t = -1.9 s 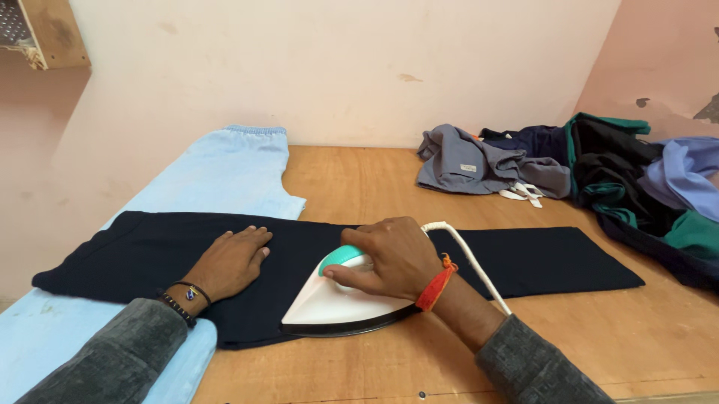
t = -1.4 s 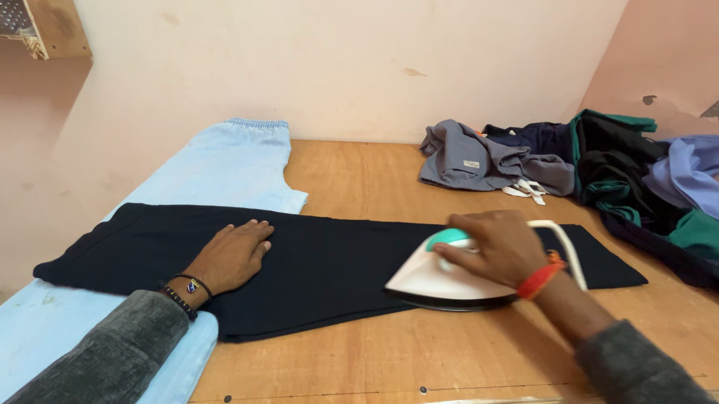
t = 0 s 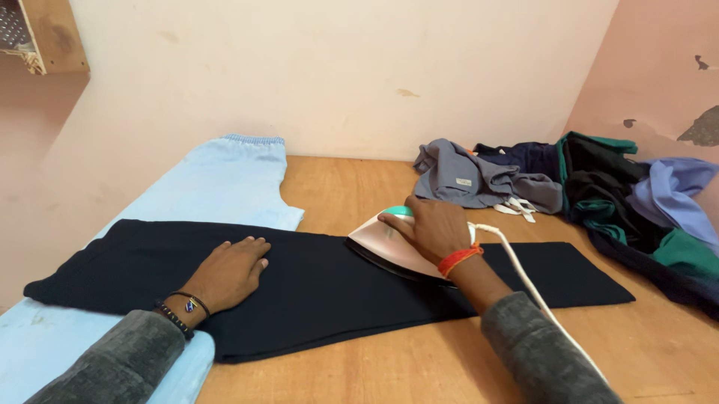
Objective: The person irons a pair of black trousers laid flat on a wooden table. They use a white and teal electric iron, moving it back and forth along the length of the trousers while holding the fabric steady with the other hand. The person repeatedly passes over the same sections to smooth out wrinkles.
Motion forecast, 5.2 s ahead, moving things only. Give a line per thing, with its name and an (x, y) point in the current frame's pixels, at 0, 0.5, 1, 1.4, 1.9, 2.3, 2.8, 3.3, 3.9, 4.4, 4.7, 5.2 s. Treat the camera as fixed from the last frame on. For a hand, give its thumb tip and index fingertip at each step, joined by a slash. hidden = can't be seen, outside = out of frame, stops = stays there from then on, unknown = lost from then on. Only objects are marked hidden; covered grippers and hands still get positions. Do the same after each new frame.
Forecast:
white and teal electric iron: (407, 245) (357, 238) (451, 245) (472, 253) (422, 239) (499, 244) (536, 252) (510, 255) (516, 260) (576, 266) (575, 261) (564, 276)
left hand: (263, 262)/(265, 245) (260, 262)/(262, 245) (261, 263)/(263, 247) (271, 270)/(268, 265) (336, 276)/(319, 246) stops
right hand: (382, 217)/(414, 217) (328, 213)/(362, 213) (428, 222)/(445, 209) (450, 229)/(471, 224) (399, 217)/(422, 214) (478, 220)/(496, 211) (509, 217)/(542, 222) (495, 222)/(498, 207) (497, 225)/(495, 210) (561, 229)/(560, 211) (560, 226)/(558, 209) (551, 237)/(552, 222)

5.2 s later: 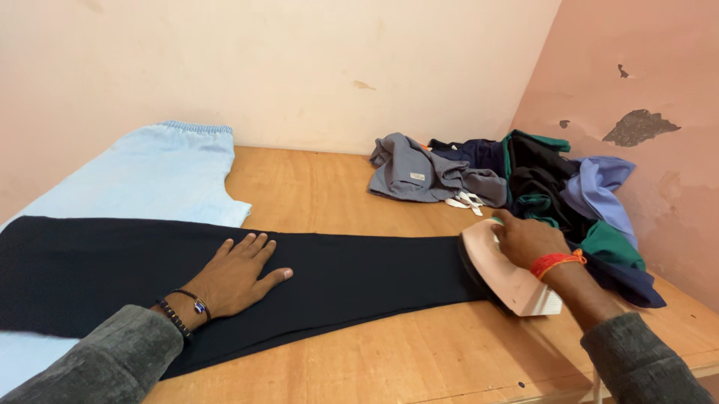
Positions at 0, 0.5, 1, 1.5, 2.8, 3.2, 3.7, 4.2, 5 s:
white and teal electric iron: (509, 267) (437, 276) (397, 290) (515, 269) (335, 268) (315, 278) (264, 319) (357, 285) (313, 298)
left hand: (285, 273)/(268, 244) (287, 273)/(269, 245) (282, 269)/(270, 243) (282, 270)/(270, 242) (268, 261)/(255, 233) (241, 247)/(230, 226) (244, 252)/(240, 237) stops
right hand: (497, 231)/(498, 217) (420, 236)/(419, 219) (385, 252)/(379, 222) (506, 234)/(502, 217) (307, 243)/(322, 221) (286, 265)/(312, 239) (229, 297)/(257, 271) (325, 261)/(351, 255) (275, 285)/(310, 264)

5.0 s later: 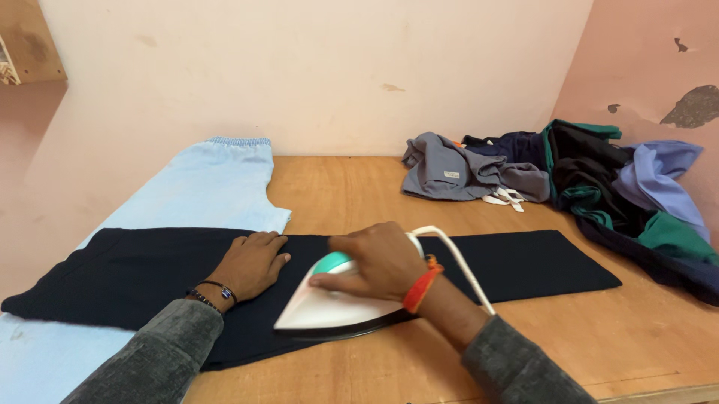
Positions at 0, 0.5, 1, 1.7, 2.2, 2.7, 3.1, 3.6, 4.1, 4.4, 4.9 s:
white and teal electric iron: (348, 297) (400, 251) (332, 254) (320, 258) (304, 264) (240, 268) (231, 284) (187, 282) (185, 295) (157, 295) (211, 313)
left hand: (285, 259)/(282, 241) (271, 256)/(261, 236) (243, 262)/(241, 239) (90, 249)/(50, 276) (86, 243)/(69, 264) (94, 246)/(72, 267) (88, 240)/(75, 255) (98, 245)/(76, 272) (91, 245)/(55, 280) (91, 246)/(54, 282) (96, 248)/(60, 282)
right hand: (312, 285)/(345, 265) (366, 223)/(404, 226) (298, 237)/(335, 225) (298, 241)/(326, 225) (291, 245)/(302, 227) (227, 246)/(229, 219) (223, 260)/(209, 230) (173, 257)/(157, 226) (167, 269)/(152, 238) (140, 268)/(124, 236) (202, 287)/(186, 248)

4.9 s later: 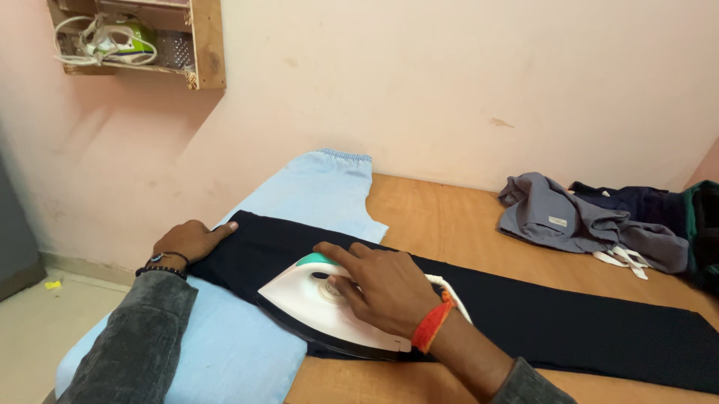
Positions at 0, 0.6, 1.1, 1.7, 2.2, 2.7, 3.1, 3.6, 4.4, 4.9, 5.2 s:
white and teal electric iron: (335, 306) (297, 272) (300, 248) (314, 260) (361, 293) (361, 256) (338, 260) (350, 258) (417, 287) (415, 290) (432, 298)
left hand: (234, 227)/(205, 250) (234, 232)/(211, 253) (235, 235)/(209, 255) (237, 234)/(217, 245) (240, 234)/(217, 247) (293, 268)/(269, 232) (294, 292)/(269, 230) (295, 288)/(267, 225) (295, 282)/(269, 228) (346, 352)/(346, 347) (332, 358)/(332, 343)
right hand: (331, 282)/(320, 245) (290, 248)/(281, 217) (301, 224)/(305, 198) (304, 239)/(296, 212) (356, 272)/(338, 244) (354, 231)/(347, 202) (330, 238)/(321, 211) (345, 237)/(339, 209) (415, 272)/(399, 241) (387, 262)/(417, 266) (408, 273)/(434, 270)

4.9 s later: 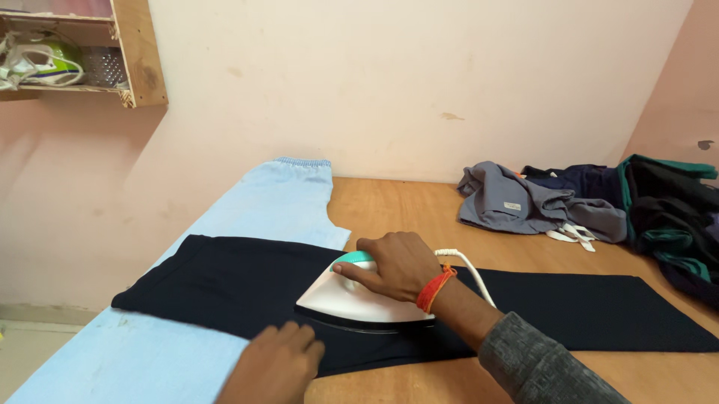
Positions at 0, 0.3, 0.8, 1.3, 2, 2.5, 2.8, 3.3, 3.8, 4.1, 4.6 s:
white and teal electric iron: (368, 293) (385, 299) (391, 312) (396, 325) (392, 327) (450, 317) (567, 323) (491, 325) (398, 339) (439, 328) (475, 323)
left hand: (307, 366)/(306, 361) (293, 374)/(293, 359) (280, 380)/(286, 365) (278, 376)/(281, 362) (273, 378)/(279, 362) (267, 378)/(273, 363) (266, 376)/(272, 362) (266, 378)/(271, 365) (271, 376)/(276, 363) (278, 370)/(277, 365) (405, 288)/(407, 265)
right hand: (338, 269)/(370, 269) (359, 277)/(386, 271) (364, 291)/(393, 285) (375, 306)/(395, 287) (365, 305)/(392, 289) (428, 296)/(442, 272) (540, 294)/(548, 274) (469, 300)/(482, 276) (375, 316)/(400, 299) (416, 307)/(440, 291) (452, 300)/(473, 287)

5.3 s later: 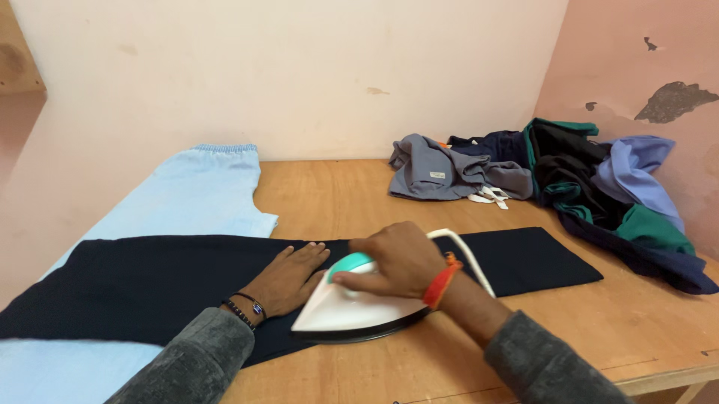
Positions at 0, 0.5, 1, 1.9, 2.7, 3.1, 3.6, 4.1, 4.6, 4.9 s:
white and teal electric iron: (363, 302) (518, 274) (436, 284) (542, 267) (366, 277) (406, 259) (494, 253) (381, 255) (358, 250) (442, 241)
left hand: (326, 276)/(325, 252) (328, 277)/(325, 254) (327, 278)/(325, 255) (326, 279)/(325, 255) (310, 243)/(297, 234) (310, 244)/(297, 232) (306, 246)/(296, 235) (289, 261)/(270, 240) (288, 260)/(258, 241) (290, 260)/(260, 241)
right hand: (338, 281)/(367, 265) (497, 251)/(512, 242) (412, 266)/(429, 249) (522, 243)/(531, 232) (341, 257)/(367, 244) (383, 241)/(408, 235) (470, 226)/(492, 215) (355, 229)/(385, 227) (328, 227)/(366, 224) (415, 214)/(450, 215)

